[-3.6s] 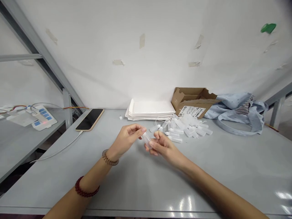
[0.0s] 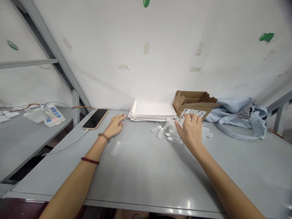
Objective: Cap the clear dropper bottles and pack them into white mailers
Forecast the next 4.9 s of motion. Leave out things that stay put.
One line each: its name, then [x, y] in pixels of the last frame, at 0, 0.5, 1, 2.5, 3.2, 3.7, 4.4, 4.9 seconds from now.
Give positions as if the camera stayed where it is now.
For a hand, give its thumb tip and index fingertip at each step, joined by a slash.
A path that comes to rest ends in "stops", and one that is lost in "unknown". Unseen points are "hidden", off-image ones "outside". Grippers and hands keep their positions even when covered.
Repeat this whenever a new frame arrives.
clear dropper bottle: [115, 149] [115, 149] hidden [152, 142] [154, 144] [154, 143] stops
small white bottle cap: hidden hidden [122, 122] [147, 138] stops
left hand: [123, 122]/[128, 117] [124, 122]/[127, 118] [125, 122]/[126, 121] [151, 135]/[145, 140] [150, 142]/[150, 138] [150, 136]/[149, 141] [152, 139]/[151, 143] [150, 136]/[145, 146]
right hand: [177, 121]/[183, 117] [159, 133]/[157, 129] [106, 156]/[116, 144] [157, 146]/[152, 139] [157, 141]/[156, 152] [156, 140]/[155, 151] [156, 142]/[153, 149] [156, 144]/[150, 144]

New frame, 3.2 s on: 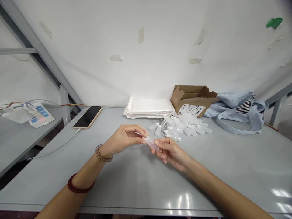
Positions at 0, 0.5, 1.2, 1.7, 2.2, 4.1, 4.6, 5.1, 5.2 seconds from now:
left hand: [147, 142]/[147, 138] [147, 136]/[147, 140] [149, 139]/[148, 142] [148, 135]/[142, 146] [150, 138]/[151, 140] unknown
right hand: [155, 140]/[153, 152] [154, 139]/[153, 152] [154, 141]/[151, 148] [154, 144]/[147, 144] [157, 135]/[163, 146] [190, 113]/[185, 116] [183, 122]/[179, 127] [175, 132]/[170, 131] [174, 139]/[167, 134]

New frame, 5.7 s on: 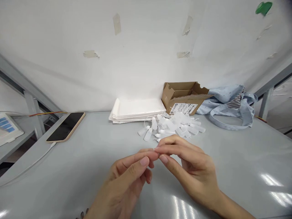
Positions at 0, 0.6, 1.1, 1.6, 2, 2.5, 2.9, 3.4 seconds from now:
clear dropper bottle: [143, 131] [143, 131] [143, 131] [143, 130] [149, 143] [149, 152] [154, 151] [156, 152]
left hand: [149, 156]/[156, 154] [151, 164]/[160, 157] [141, 137]/[141, 144] [145, 133]/[143, 133] [148, 147]/[148, 145] [133, 136]/[135, 134] [137, 143]/[144, 146] [139, 145]/[146, 150]
right hand: [163, 156]/[154, 154] [162, 155]/[156, 159] [162, 135]/[161, 138] [161, 133]/[155, 133] [149, 144]/[149, 152] [148, 151]/[144, 154] [151, 153]/[145, 156] [154, 154]/[145, 156]

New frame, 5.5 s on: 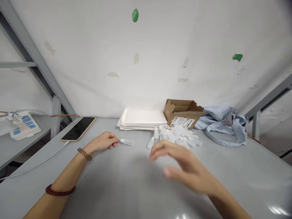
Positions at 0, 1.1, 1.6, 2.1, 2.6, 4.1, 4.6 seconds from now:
clear dropper bottle: hidden [162, 156] [161, 156] [158, 153] [160, 149] [155, 154] [155, 154]
right hand: [162, 165]/[159, 165] [165, 157]/[162, 158] [165, 159]/[162, 158] [160, 155]/[157, 150] [157, 152]/[157, 147] [156, 160]/[150, 152] [156, 161]/[150, 153]

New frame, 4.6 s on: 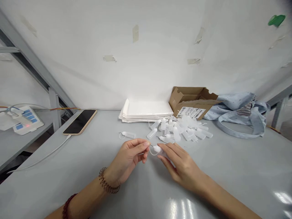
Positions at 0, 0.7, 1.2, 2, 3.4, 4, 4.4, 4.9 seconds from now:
clear dropper bottle: [162, 151] [161, 152] [160, 153] [128, 142] stops
clear dropper bottle: [167, 139] [167, 139] [167, 139] [167, 140] [162, 140] [161, 144] [161, 148] [161, 148]
left hand: [150, 142]/[149, 149] [151, 147]/[152, 152] [152, 149]/[152, 154] [121, 138]/[118, 144] [148, 144]/[152, 144] [142, 139]/[146, 143] [145, 142]/[149, 148] [145, 142]/[150, 148]
right hand: [162, 156]/[156, 147] [162, 157]/[155, 150] [160, 157]/[154, 152] [169, 141]/[168, 139] [168, 140]/[161, 140] [167, 141]/[160, 143] [166, 143]/[158, 147] [167, 143]/[159, 146]

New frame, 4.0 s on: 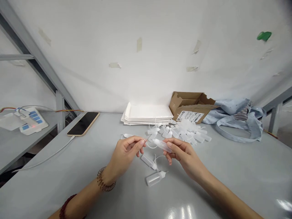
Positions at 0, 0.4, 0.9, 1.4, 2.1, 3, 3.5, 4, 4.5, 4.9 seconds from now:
clear dropper bottle: [162, 145] [161, 148] [161, 148] [161, 149] [161, 151] [161, 157] [160, 158] [142, 145] [131, 148] [130, 149]
clear dropper bottle: [149, 161] [149, 161] [149, 161] [149, 161] [149, 161] [149, 161] [149, 161] [149, 161] [148, 160] [155, 152]
left hand: [144, 140]/[147, 145] [146, 144]/[150, 149] [146, 143]/[151, 150] [146, 143]/[151, 148] [147, 147]/[150, 154] [151, 155]/[152, 163] [151, 155]/[151, 165] [132, 139]/[131, 147] [123, 144]/[118, 151] [121, 137]/[114, 144]
right hand: [168, 142]/[160, 144] [166, 144]/[159, 148] [167, 145]/[159, 148] [166, 144]/[159, 147] [165, 146]/[160, 149] [164, 151]/[159, 160] [164, 152]/[158, 161] [160, 156]/[154, 151] [151, 175]/[143, 167] [161, 155]/[151, 154]

